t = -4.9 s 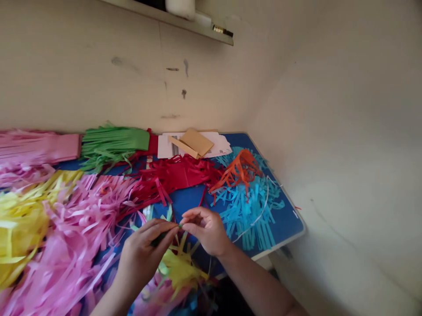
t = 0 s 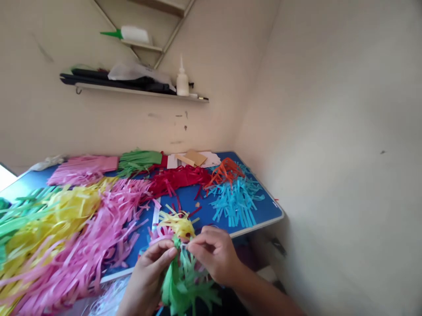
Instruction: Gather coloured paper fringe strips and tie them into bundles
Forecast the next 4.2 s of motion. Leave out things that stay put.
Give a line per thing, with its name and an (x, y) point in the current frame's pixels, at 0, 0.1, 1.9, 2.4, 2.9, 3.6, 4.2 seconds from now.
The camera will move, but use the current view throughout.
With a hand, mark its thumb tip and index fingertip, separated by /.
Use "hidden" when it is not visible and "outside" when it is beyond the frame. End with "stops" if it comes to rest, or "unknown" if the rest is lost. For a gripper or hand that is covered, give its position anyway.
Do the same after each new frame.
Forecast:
multicoloured paper tassel bundle: (181, 270) (180, 271) hidden (177, 269) (174, 270) (175, 251) (192, 241)
white ribbon: (184, 245) (184, 244) hidden hidden (216, 249) (199, 208) (149, 217)

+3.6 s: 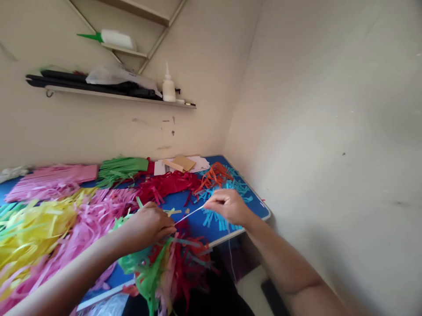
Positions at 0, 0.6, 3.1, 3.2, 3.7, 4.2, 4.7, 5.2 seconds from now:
multicoloured paper tassel bundle: (165, 262) (183, 249) (180, 254) (182, 254) (182, 256) (180, 261) (195, 218) (196, 205)
white ribbon: (190, 214) (136, 229) hidden hidden (207, 207) (186, 229) (173, 189) (175, 182)
left hand: (179, 228)/(168, 235) (130, 244)/(131, 246) (163, 235)/(160, 219) (163, 235)/(160, 219) (178, 226)/(178, 227) (182, 227)/(180, 225) (155, 185)/(151, 188) (167, 180)/(163, 184)
right hand: (206, 204)/(207, 208) (190, 209)/(192, 213) (194, 224)/(194, 225) (190, 226)/(190, 227) (220, 198)/(220, 202) (191, 228)/(188, 227) (215, 189)/(214, 189) (210, 185)/(209, 185)

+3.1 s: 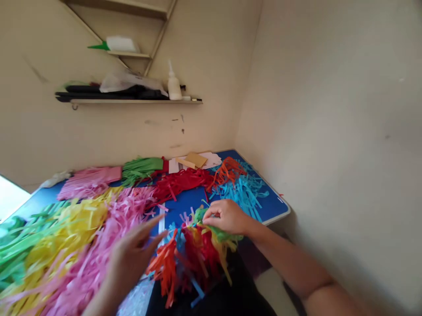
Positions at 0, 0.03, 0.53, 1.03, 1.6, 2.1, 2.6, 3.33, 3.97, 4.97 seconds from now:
multicoloured paper tassel bundle: (193, 250) (194, 251) (195, 252) (194, 256) (206, 215) (206, 202) (206, 203) (186, 186) (217, 202) (216, 256)
white ribbon: hidden hidden (217, 204) (198, 226) (183, 187) (185, 180) (185, 184) (162, 238) (241, 259) hidden
left hand: (175, 233)/(171, 216) (175, 233)/(171, 216) (190, 223)/(191, 223) (193, 224)/(192, 222) (165, 184)/(162, 187) (176, 179)/(174, 182) (179, 182)/(176, 186) (194, 207)/(191, 195) unknown
right hand: (204, 221)/(205, 222) (200, 223)/(201, 225) (230, 195)/(230, 199) (203, 225)/(200, 224) (224, 185)/(224, 186) (219, 182)/(218, 182) (214, 184)/(213, 183) (194, 192)/(196, 200) (229, 199)/(230, 201) (231, 228)/(234, 229)

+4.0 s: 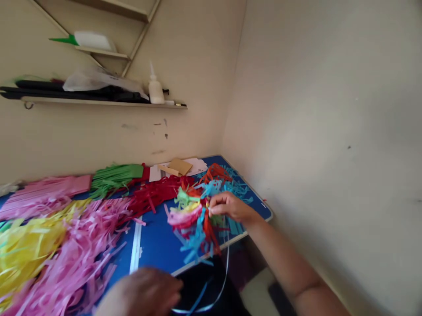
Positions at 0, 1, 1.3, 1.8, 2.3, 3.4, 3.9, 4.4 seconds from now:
multicoloured paper tassel bundle: (199, 216) (196, 280) (189, 274) (192, 264) (172, 286) hidden hidden (131, 223)
white ribbon: (223, 281) hidden hidden (139, 306) hidden (174, 217) (192, 259) (183, 248)
right hand: (211, 212)/(213, 214) (214, 245)/(216, 246) (209, 238)/(210, 239) (211, 230)/(212, 231) (184, 249)/(186, 252) (227, 243)/(223, 248) outside (246, 245)/(240, 228)

